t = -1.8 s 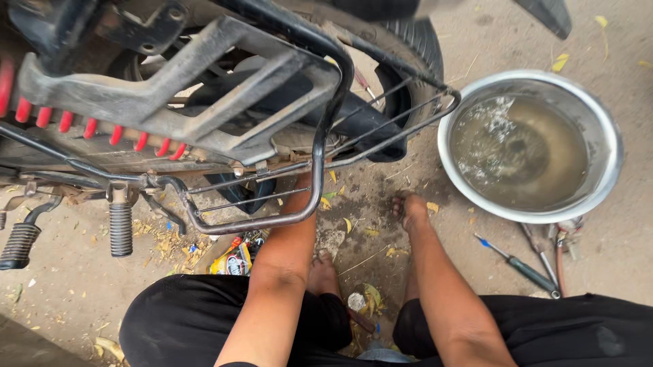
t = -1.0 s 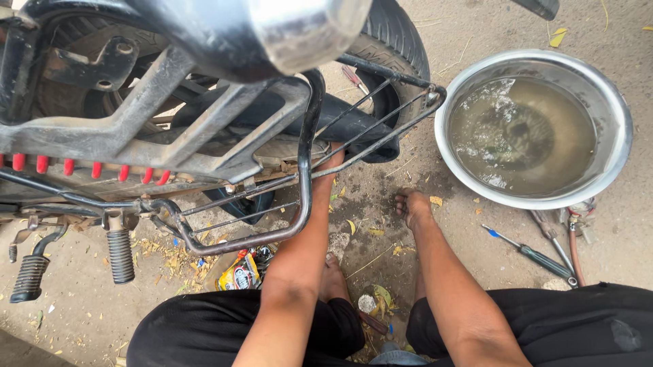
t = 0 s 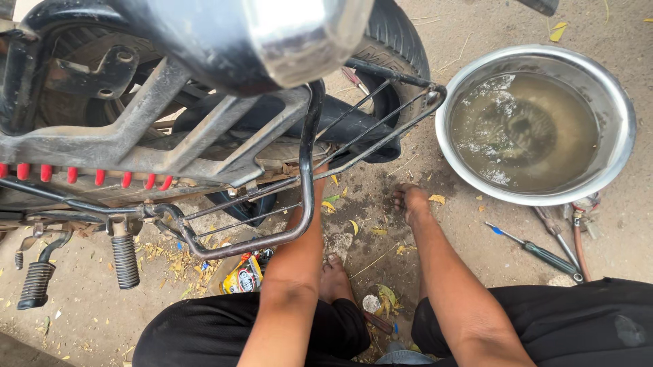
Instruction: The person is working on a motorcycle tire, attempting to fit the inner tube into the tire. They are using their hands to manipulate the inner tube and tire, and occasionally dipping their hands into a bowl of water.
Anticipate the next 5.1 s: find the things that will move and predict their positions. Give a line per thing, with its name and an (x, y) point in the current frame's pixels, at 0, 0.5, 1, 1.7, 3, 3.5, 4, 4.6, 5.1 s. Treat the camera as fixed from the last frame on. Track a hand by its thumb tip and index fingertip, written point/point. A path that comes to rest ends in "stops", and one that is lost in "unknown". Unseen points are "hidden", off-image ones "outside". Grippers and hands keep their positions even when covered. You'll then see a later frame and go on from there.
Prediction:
black rubber inner tube: (342, 120) (345, 109) (356, 90) (378, 81) (333, 156) (335, 157) (328, 168) (325, 163) (356, 166)
motorcycle rear wheel with black tire: (390, 56) (390, 56) (390, 56) (392, 65) (370, 76) stops
left hand: (325, 138)/(320, 141) (377, 150)/(365, 143) (376, 115)/(355, 102) (360, 187)/(352, 179) (373, 168)/(347, 144) (369, 175)/(355, 163) (361, 178)/(351, 162) (360, 179)/(356, 169) (410, 167)/(386, 152)
right hand: (400, 182)/(395, 183) (397, 145)/(381, 152) (405, 135)/(394, 134) (415, 75)/(390, 78) (372, 142)/(373, 139) (371, 148)/(371, 142) (363, 157)/(361, 149) (362, 155)/(364, 150) (413, 105)/(422, 101)

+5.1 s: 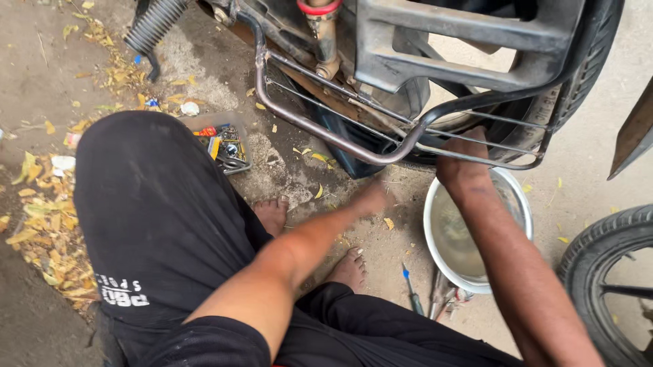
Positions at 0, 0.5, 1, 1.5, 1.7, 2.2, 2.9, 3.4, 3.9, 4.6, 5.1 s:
black rubber inner tube: (362, 153) (363, 147) (358, 143) (350, 136) (339, 141) (315, 125) (331, 137) (348, 143) (350, 147) (340, 150) (346, 145)
left hand: (394, 189)/(386, 164) (400, 188)/(397, 154) (410, 180)/(407, 148) (400, 145)/(400, 144) (388, 141)/(392, 144) (305, 158)/(314, 168) (381, 169)/(376, 145) (407, 180)/(409, 146) (412, 185)/(416, 151) (405, 182)/(407, 160) (424, 174)/(418, 152)
right hand: (446, 154)/(451, 157) (436, 144)/(446, 135) (425, 143)/(426, 133) (419, 144)/(425, 139) (438, 160)/(448, 154) (310, 174)/(310, 166) (396, 161)/(394, 147) (430, 137)/(433, 130) (428, 131)/(432, 127) (419, 147)/(425, 140) (417, 151)/(422, 138)

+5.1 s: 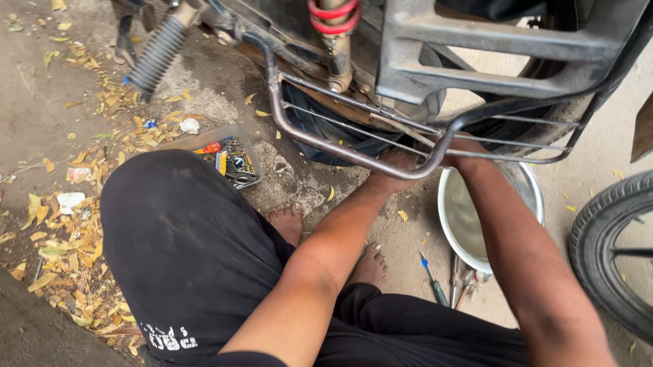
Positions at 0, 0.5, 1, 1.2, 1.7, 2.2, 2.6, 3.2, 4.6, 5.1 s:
black rubber inner tube: (352, 143) (351, 139) (335, 134) (331, 127) (341, 129) (324, 125) (361, 140) (363, 132) (336, 132) (339, 132)
motorcycle rear wheel with black tire: (556, 117) (556, 117) (556, 117) (556, 117) (556, 117) (556, 117) (567, 116) (577, 105) stops
left hand: (433, 164)/(424, 141) (408, 161)/(405, 140) (399, 133)/(396, 124) (401, 134)/(394, 128) (487, 143)/(490, 128) (349, 137)/(354, 150) (364, 150)/(369, 157) (375, 171)/(357, 138) (394, 179)/(393, 143) (386, 173)/(379, 148)
right hand: (426, 143)/(428, 128) (408, 163)/(414, 142) (409, 162)/(410, 153) (408, 146)/(408, 137) (399, 139)/(406, 128) (387, 144)/(388, 140) (444, 146)/(445, 148) (432, 146)/(438, 138) (395, 145)/(397, 141) (397, 155)/(398, 151)

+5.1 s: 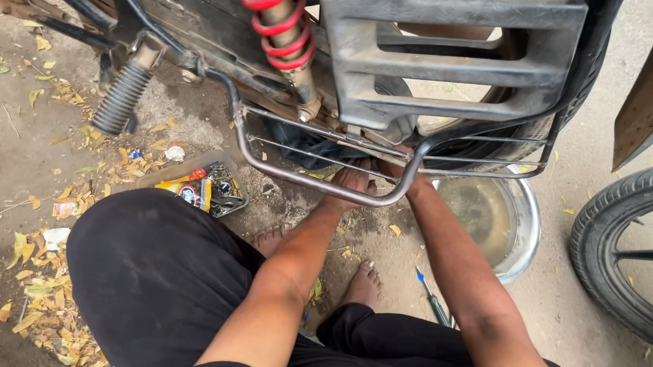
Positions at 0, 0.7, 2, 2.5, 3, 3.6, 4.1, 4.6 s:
black rubber inner tube: (324, 150) (322, 146) (318, 145) (310, 141) (310, 140) (352, 159) (334, 148) (324, 139)
motorcycle rear wheel with black tire: (531, 133) (531, 133) (531, 133) (531, 133) (520, 119) (523, 129) (525, 129) (529, 125)
left hand: (374, 188)/(366, 163) (377, 181)/(371, 146) (427, 155)/(425, 131) (360, 162)/(355, 156) (250, 91)/(246, 98) (292, 127)/(304, 133) (348, 168)/(359, 177) (374, 150)/(378, 132)
right hand: (383, 170)/(385, 165) (366, 162)/(366, 158) (393, 161)/(409, 140) (368, 193)/(375, 181) (462, 141)/(445, 131) (557, 108)/(535, 88) (498, 158)/(491, 144) (386, 165)/(390, 163)

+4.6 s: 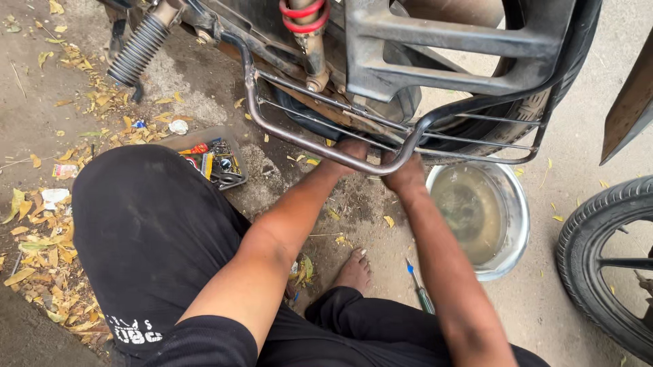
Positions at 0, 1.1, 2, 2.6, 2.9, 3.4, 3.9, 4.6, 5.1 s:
black rubber inner tube: (326, 127) (327, 128) (335, 126) (333, 134) (335, 135) (343, 130) (340, 128) (326, 120) (316, 117)
left hand: (375, 141)/(380, 125) (371, 159)/(371, 134) (383, 157)/(377, 139) (373, 168)/(366, 148) (375, 170)/(366, 150) (373, 161)/(374, 140) (379, 168)/(374, 140) (351, 157)/(352, 131) (360, 136)/(357, 119)
right hand: (386, 156)/(389, 155) (374, 165)/(379, 162) (390, 156)/(390, 148) (389, 155)/(391, 150) (388, 156)/(390, 152) (401, 158)/(405, 153) (397, 157)/(398, 146) (372, 165)/(375, 146) (368, 157)/(373, 143)

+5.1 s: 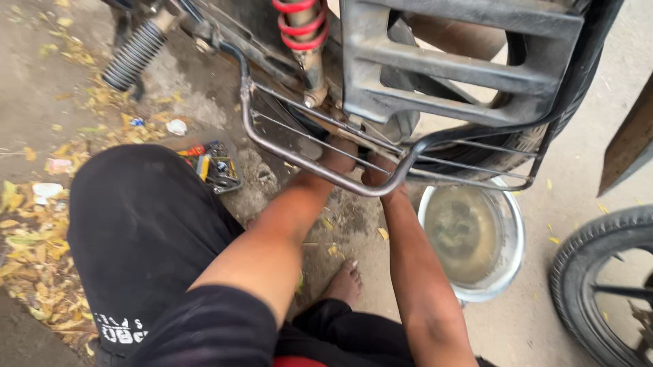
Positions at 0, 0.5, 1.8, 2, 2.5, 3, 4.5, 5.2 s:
black rubber inner tube: (316, 124) (348, 153) hidden hidden hidden hidden hidden hidden
motorcycle rear wheel with black tire: (520, 143) (521, 119) (528, 102) (545, 107) (507, 141) (502, 151) (511, 146) (520, 111)
left hand: (359, 146)/(357, 129) (424, 186)/(422, 160) (448, 171)/(457, 140) (436, 177)/(440, 144) (307, 133)/(293, 110) (342, 165)/(336, 150) (369, 167)/(367, 153) (359, 173)/(357, 154)
right hand: (366, 168)/(372, 154) (353, 170)/(362, 155) (347, 173)/(354, 164) (389, 177)/(381, 172) (453, 148)/(439, 133) (512, 146)/(494, 131) (500, 161)/(488, 146) (362, 171)/(368, 152)

